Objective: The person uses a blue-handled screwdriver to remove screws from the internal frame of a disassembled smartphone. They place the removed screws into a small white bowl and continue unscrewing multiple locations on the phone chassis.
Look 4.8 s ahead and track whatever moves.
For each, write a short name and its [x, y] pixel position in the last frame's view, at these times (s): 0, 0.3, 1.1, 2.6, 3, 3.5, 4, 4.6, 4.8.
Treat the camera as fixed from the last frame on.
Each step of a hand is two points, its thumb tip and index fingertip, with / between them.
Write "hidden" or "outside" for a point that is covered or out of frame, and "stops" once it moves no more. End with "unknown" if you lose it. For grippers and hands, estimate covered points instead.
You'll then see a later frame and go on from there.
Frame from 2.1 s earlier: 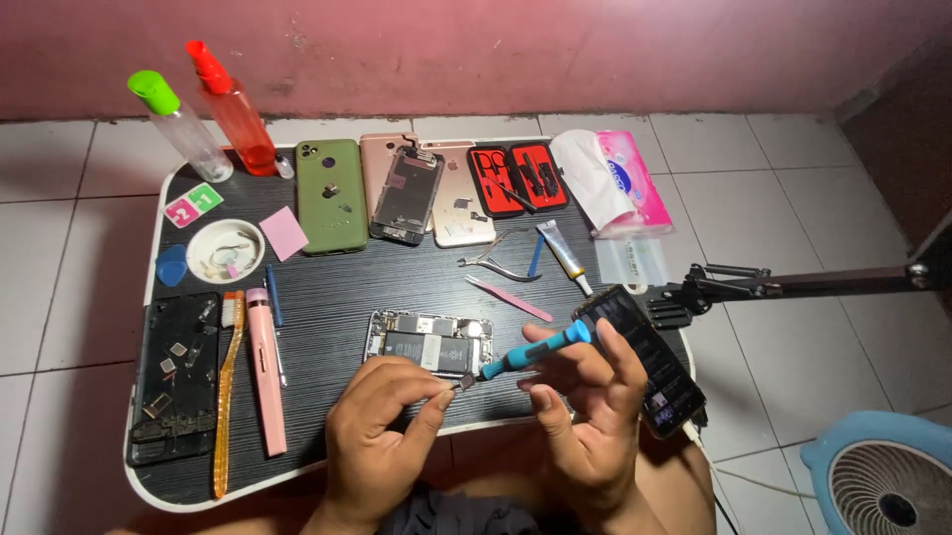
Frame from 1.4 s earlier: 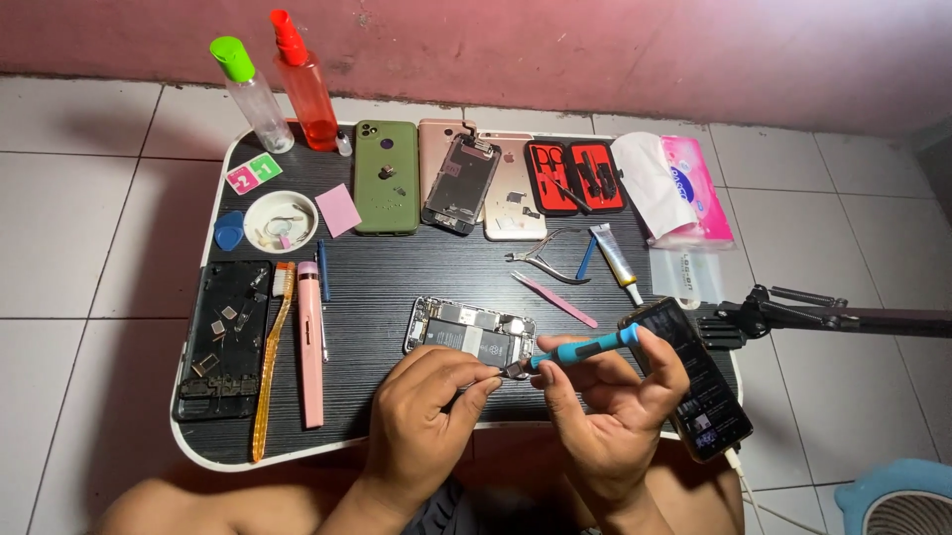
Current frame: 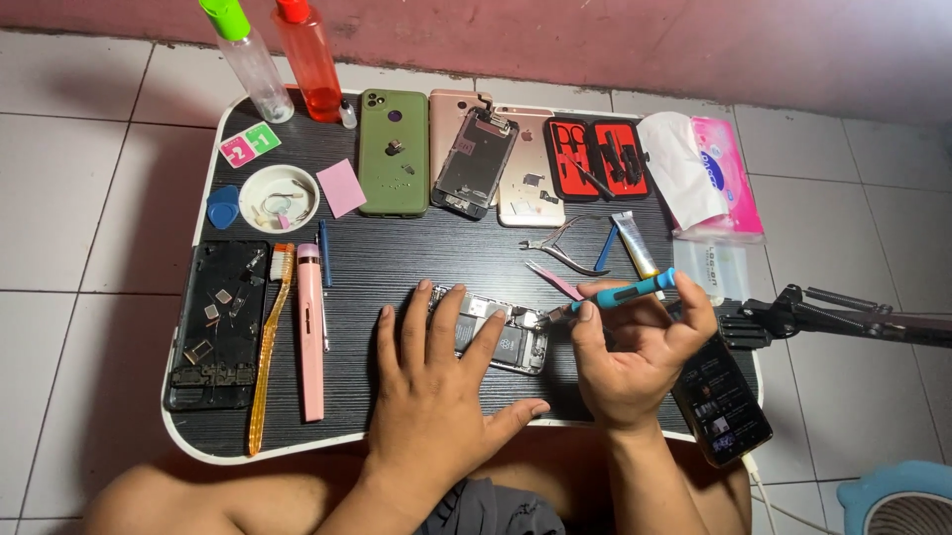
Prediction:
blue-handled screwdriver: [610, 297] [598, 297] [613, 286] [569, 301] [547, 311] [533, 303] [539, 303] [535, 307] [532, 311]
left hand: [547, 408]/[500, 312] [548, 403]/[501, 313] [538, 404]/[516, 319] [534, 402]/[512, 317] [529, 407]/[507, 316] [530, 400]/[499, 324] [530, 400]/[502, 324] [522, 381]/[497, 327] [518, 375]/[498, 328]
right hand: [590, 308]/[669, 280] [575, 311]/[651, 281] [589, 295]/[668, 256] [545, 312]/[574, 294] [544, 318]/[585, 295] [538, 305]/[566, 288] [558, 300]/[570, 282] [536, 313]/[563, 286] [530, 318]/[578, 296]

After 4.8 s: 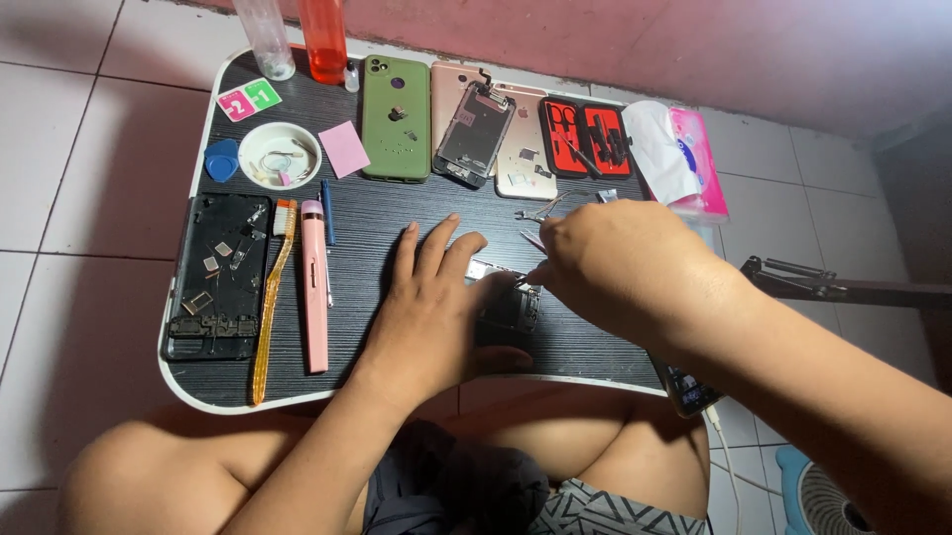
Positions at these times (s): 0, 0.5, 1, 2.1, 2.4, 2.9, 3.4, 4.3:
blue-handled screwdriver: [535, 270] [724, 287] [598, 263] [604, 259] [605, 258] [606, 259] [639, 263] [644, 286]
left hand: [520, 331]/[500, 288] [514, 323]/[477, 272] [390, 197]/[382, 143] [389, 185]/[388, 144] [395, 186]/[393, 145] [393, 168]/[392, 161] [537, 276]/[520, 275] [557, 287]/[547, 292]
right hand: [534, 276]/[578, 257] [726, 300]/[729, 274] [588, 276]/[613, 240] [595, 271]/[617, 236] [595, 269]/[618, 235] [597, 271]/[619, 237] [622, 275]/[729, 247] [610, 298]/[723, 268]

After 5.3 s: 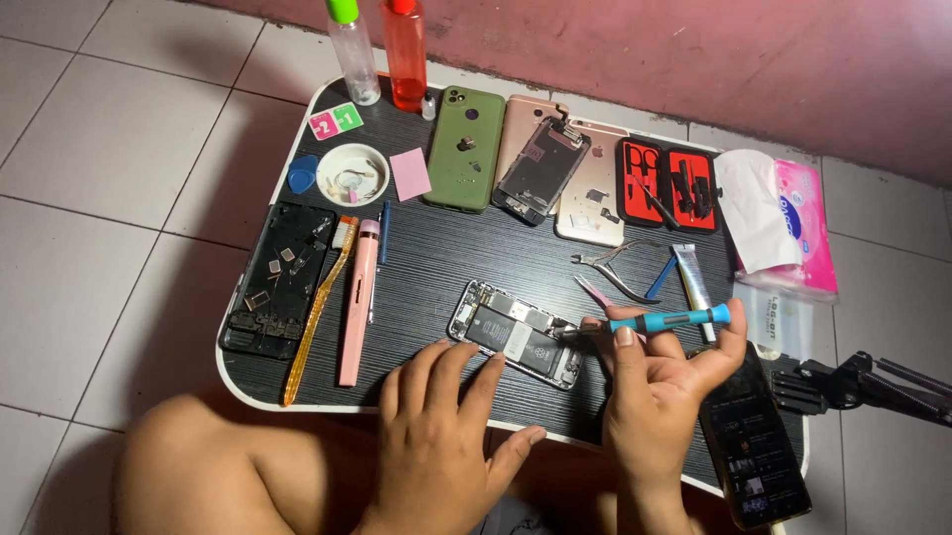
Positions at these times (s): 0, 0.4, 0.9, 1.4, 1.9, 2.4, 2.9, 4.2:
blue-handled screwdriver: [652, 322] [640, 322] [646, 330] [573, 247] [549, 250] [539, 252] [526, 258] [489, 280]
left hand: [540, 428]/[498, 359] [524, 423]/[488, 351] [533, 434]/[495, 352] [583, 410]/[506, 302] [542, 406]/[478, 308] [536, 419]/[477, 303] [533, 414]/[476, 294] [527, 417]/[470, 291]
right hand: [629, 333]/[725, 304] [623, 333]/[723, 301] [623, 346]/[725, 307] [550, 270]/[635, 209] [532, 277]/[587, 229] [523, 279]/[572, 232] [514, 282]/[555, 243] [495, 279]/[523, 267]

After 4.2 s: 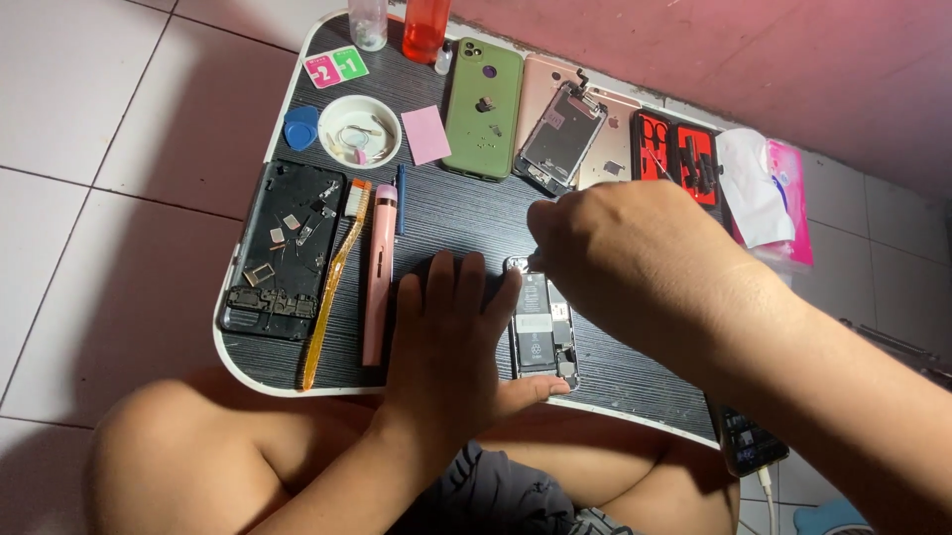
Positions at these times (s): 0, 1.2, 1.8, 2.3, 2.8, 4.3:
blue-handled screwdriver: [535, 259] [550, 259] [566, 231] [607, 239] [628, 227] [620, 231]
left hand: [562, 394]/[511, 270] [567, 391]/[517, 271] [563, 379]/[516, 266] [569, 374]/[513, 266] [569, 375]/[529, 274] [556, 276]/[547, 257]
right hand: [542, 258]/[574, 246] [538, 254]/[604, 243] [548, 253]/[591, 206] [573, 258]/[660, 225] [599, 238]/[686, 203] [616, 237]/[678, 199]

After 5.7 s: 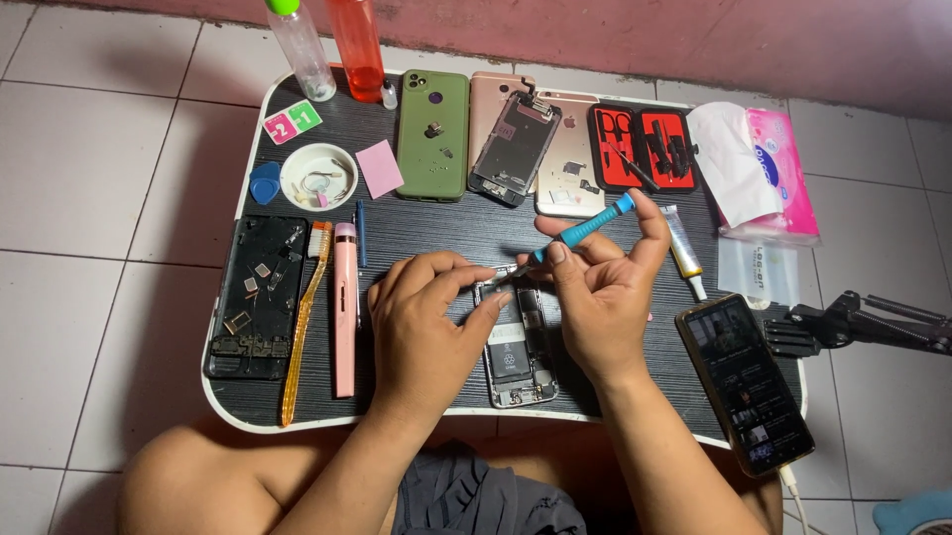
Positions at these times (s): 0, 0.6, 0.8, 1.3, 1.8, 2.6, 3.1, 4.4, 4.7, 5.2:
blue-handled screwdriver: [571, 236] [593, 222] [588, 222] [575, 225] [572, 226] [612, 218] [569, 227] [507, 251] [511, 243] [520, 230]
left hand: [504, 298]/[490, 276] [583, 390]/[516, 281] [594, 395]/[518, 283] [591, 394]/[517, 282] [593, 392]/[518, 281] [588, 384]/[524, 279] [590, 395]/[519, 282] [583, 406]/[508, 285] stops
right hand: [556, 250]/[622, 200] [569, 241]/[640, 196] [567, 241]/[633, 196] [552, 249]/[610, 205] [553, 246]/[611, 203] [588, 233]/[660, 200] [546, 248]/[604, 209] [527, 227]/[538, 215] [511, 254]/[539, 226] [506, 251]/[557, 243]

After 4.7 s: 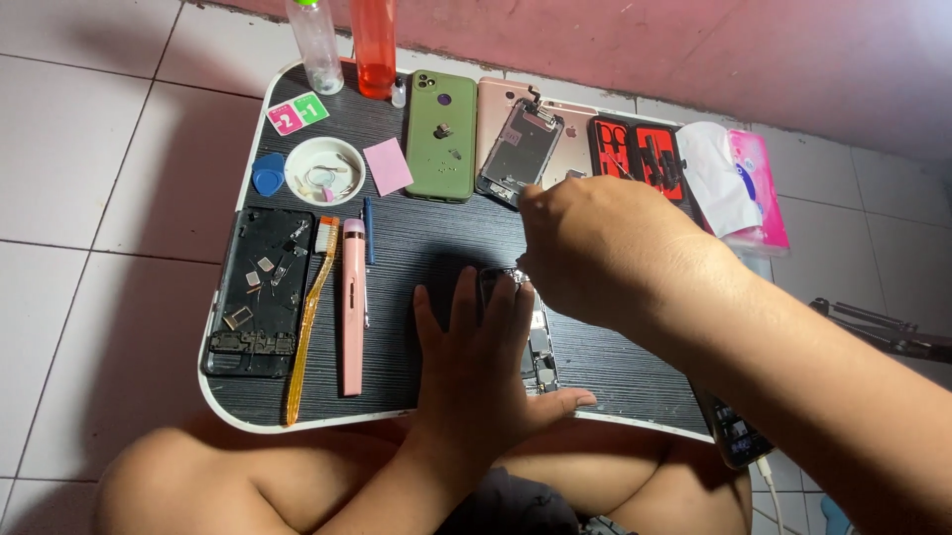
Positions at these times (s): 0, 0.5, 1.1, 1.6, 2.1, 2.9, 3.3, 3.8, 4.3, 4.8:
blue-handled screwdriver: [530, 247] [541, 235] [555, 219] [594, 227] [584, 235] [622, 254] [624, 277] [623, 293] stops
opened smartphone chassis with battery: [522, 333] [522, 335] [520, 332] [529, 326] [528, 334] [535, 338] [547, 340] stops
left hand: [590, 407]/[523, 288] [592, 406]/[526, 289] [594, 399]/[526, 282] [555, 340]/[516, 301] [519, 290]/[508, 273] [528, 274]/[520, 274] [533, 294]/[526, 300] [520, 281]/[522, 311] stops
right hand: [528, 257]/[554, 232] [522, 255]/[569, 249] [533, 245]/[540, 161] [575, 248]/[645, 201] [572, 252]/[638, 205] [604, 273]/[693, 231] [593, 298]/[686, 264] [597, 306]/[691, 296] [593, 310]/[693, 305] [590, 310]/[690, 307]

